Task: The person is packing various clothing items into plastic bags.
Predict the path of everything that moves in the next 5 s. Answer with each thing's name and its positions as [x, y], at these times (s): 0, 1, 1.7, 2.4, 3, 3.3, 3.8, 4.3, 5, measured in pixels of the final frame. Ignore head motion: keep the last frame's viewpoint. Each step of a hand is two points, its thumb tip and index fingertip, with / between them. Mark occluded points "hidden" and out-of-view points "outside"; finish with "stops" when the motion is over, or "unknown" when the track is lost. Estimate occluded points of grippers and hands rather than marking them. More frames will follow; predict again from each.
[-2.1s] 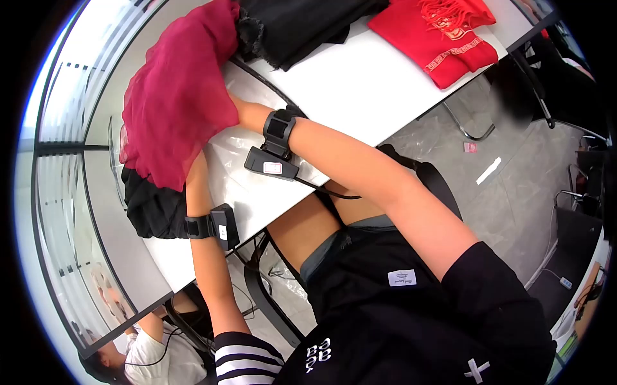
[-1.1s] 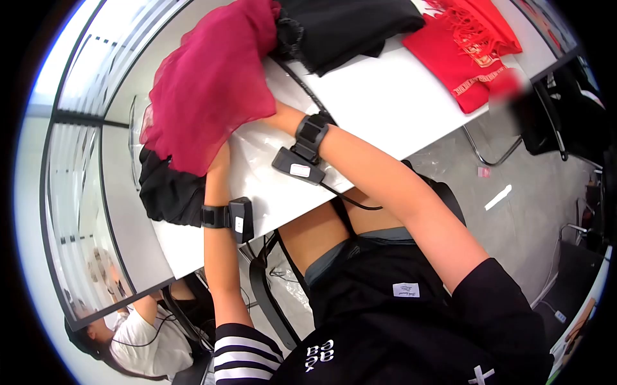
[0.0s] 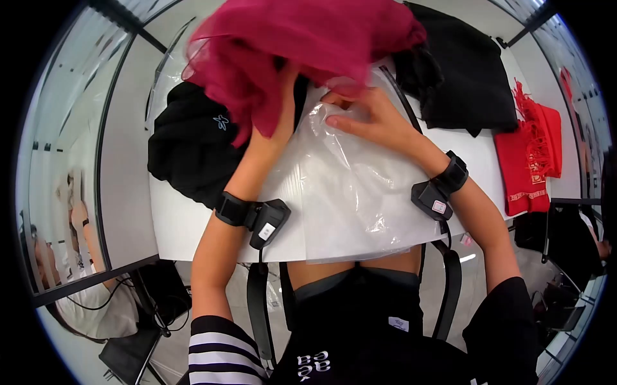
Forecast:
clear plastic bag with black zipper: [357, 183] [358, 175] [358, 178] [358, 178] [365, 180] [368, 182] [369, 176] [342, 181] [368, 181]
right hand: [329, 121]/[328, 101] [356, 89]/[357, 66] [359, 85]/[356, 80] [339, 102]/[348, 84] [353, 89]/[353, 84] [351, 91]/[348, 83] [355, 87]/[348, 80] [355, 94]/[350, 86] [347, 78]/[351, 74]

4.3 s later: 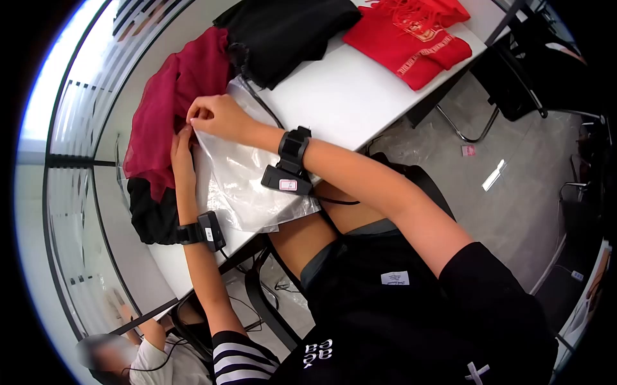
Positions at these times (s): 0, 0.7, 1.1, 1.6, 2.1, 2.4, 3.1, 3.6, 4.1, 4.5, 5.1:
clear plastic bag with black zipper: [246, 173] [245, 162] [241, 176] [235, 167] [234, 168] [236, 168] [240, 171] [241, 171] [234, 169] stops
left hand: [185, 125]/[190, 117] [171, 129]/[179, 121] [185, 127]/[191, 124] [182, 125]/[189, 122] [179, 125]/[188, 130] [182, 125]/[190, 130] [184, 126]/[193, 129] [183, 126]/[192, 129] [174, 126]/[184, 129] [175, 129]/[182, 124] [180, 126]/[185, 120]
right hand: [193, 120]/[191, 117] [180, 117]/[183, 112] [184, 139]/[187, 135] [186, 118]/[186, 116] [183, 125]/[183, 119] [184, 123]/[186, 119] [187, 125]/[188, 120] [187, 124]/[189, 120] [186, 117]/[186, 114] [190, 123]/[189, 122] [191, 126]/[191, 124]

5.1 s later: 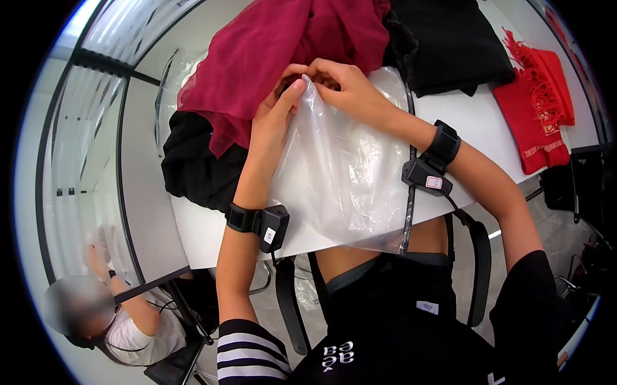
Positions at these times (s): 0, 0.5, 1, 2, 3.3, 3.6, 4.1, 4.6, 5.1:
beige fluffy item in plastic bag: hidden hidden [458, 15] [458, 15] [458, 15] outside outside outside [145, 60]
left hand: [300, 78]/[307, 73] [303, 81]/[307, 77] [301, 81]/[304, 78] [299, 83]/[305, 80] [300, 84]/[300, 80] [299, 83]/[303, 83] [298, 84]/[308, 88] [299, 87]/[308, 87] [300, 83]/[307, 76]
right hand: [310, 85]/[306, 81] [310, 85]/[307, 81] [312, 87]/[314, 84] [312, 88]/[314, 86] [316, 69]/[314, 63] unknown

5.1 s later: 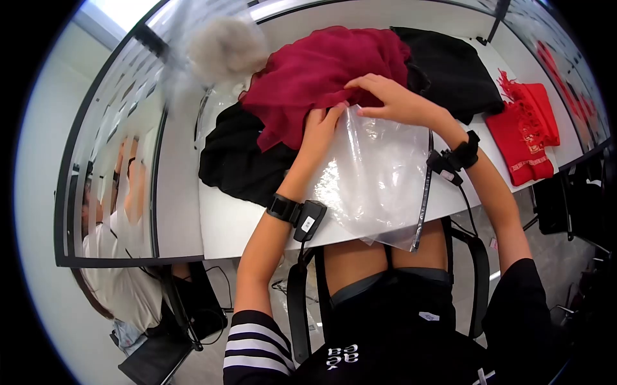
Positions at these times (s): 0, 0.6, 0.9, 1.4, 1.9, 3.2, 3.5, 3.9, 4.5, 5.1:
magenta sheer garment: [318, 75] [318, 75] [318, 75] [318, 75] [295, 58] [137, 190] stops
clear plastic bag with black zipper: [381, 175] [380, 174] [383, 173] [381, 179] [399, 189] stops
beige fluffy item in plastic bag: [224, 52] [249, 48] [198, 23] hidden hidden [421, 35] stops
black garment with embroidered flowers: [241, 161] [241, 161] [241, 161] [241, 161] [241, 161] [246, 127] [219, 122] hidden hidden hidden
white knotted cloth: hidden hidden [352, 47] [352, 47] [352, 47] [352, 47] [352, 47] [352, 47] [352, 47] outside
left hand: [341, 104]/[346, 100] [258, 72]/[220, 45] [133, 45]/[127, 33] [187, 48]/[167, 17] [231, 42]/[230, 30] [226, 121]/[224, 92] [179, 97]/[183, 88] unknown
right hand: [360, 108]/[350, 86] [366, 109]/[363, 103] [367, 110]/[363, 104] [368, 110]/[368, 105] [376, 117]/[370, 97] [370, 145]/[356, 130] stops

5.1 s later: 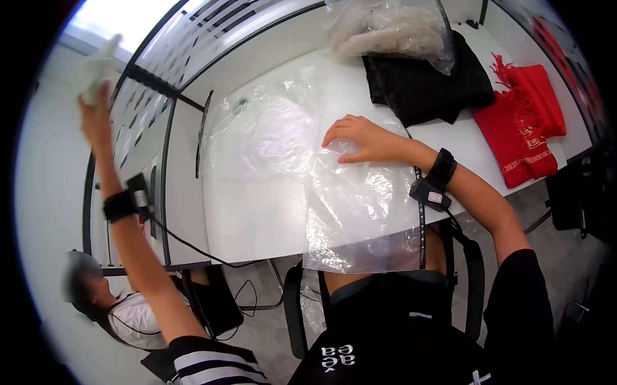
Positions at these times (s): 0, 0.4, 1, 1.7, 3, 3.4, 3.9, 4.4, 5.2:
clear plastic bag with black zipper: [362, 204] [362, 204] [362, 204] [362, 204] [362, 204] [362, 204] [362, 204] [362, 204] [368, 187]
beige fluffy item in plastic bag: [390, 32] [390, 32] [371, 27] hidden hidden hidden hidden hidden hidden
white knotted cloth: [98, 72] hidden hidden [297, 67] [334, 36] [372, 52] [391, 45] hidden hidden
left hand: [118, 84]/[95, 90] [118, 111]/[120, 107] [358, 140]/[361, 129] [350, 136]/[349, 121] [350, 131]/[348, 123] [348, 132]/[346, 124] [347, 132]/[345, 124] [347, 132]/[346, 124] [319, 115]/[317, 110]
right hand: [342, 160]/[330, 145] [335, 152]/[321, 134] [410, 46]/[396, 15] unknown

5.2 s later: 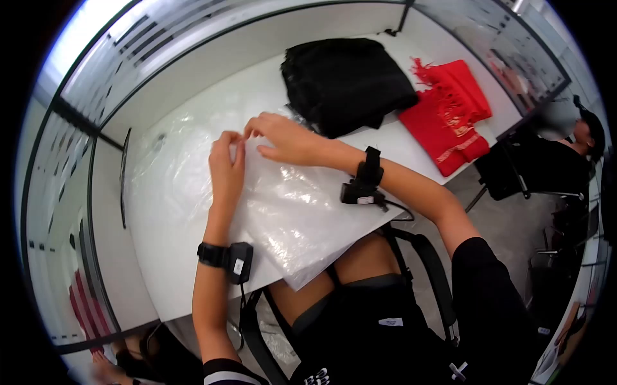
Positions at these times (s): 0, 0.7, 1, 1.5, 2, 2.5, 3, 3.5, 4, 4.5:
left hand: [242, 140]/[240, 134] [239, 138]/[237, 133] [266, 152]/[262, 145] [264, 155]/[256, 145] stops
right hand: [259, 147]/[252, 137] [256, 144]/[262, 143] [262, 129]/[266, 130] [258, 141]/[253, 140] [258, 148]/[256, 147] [258, 153]/[258, 151] stops

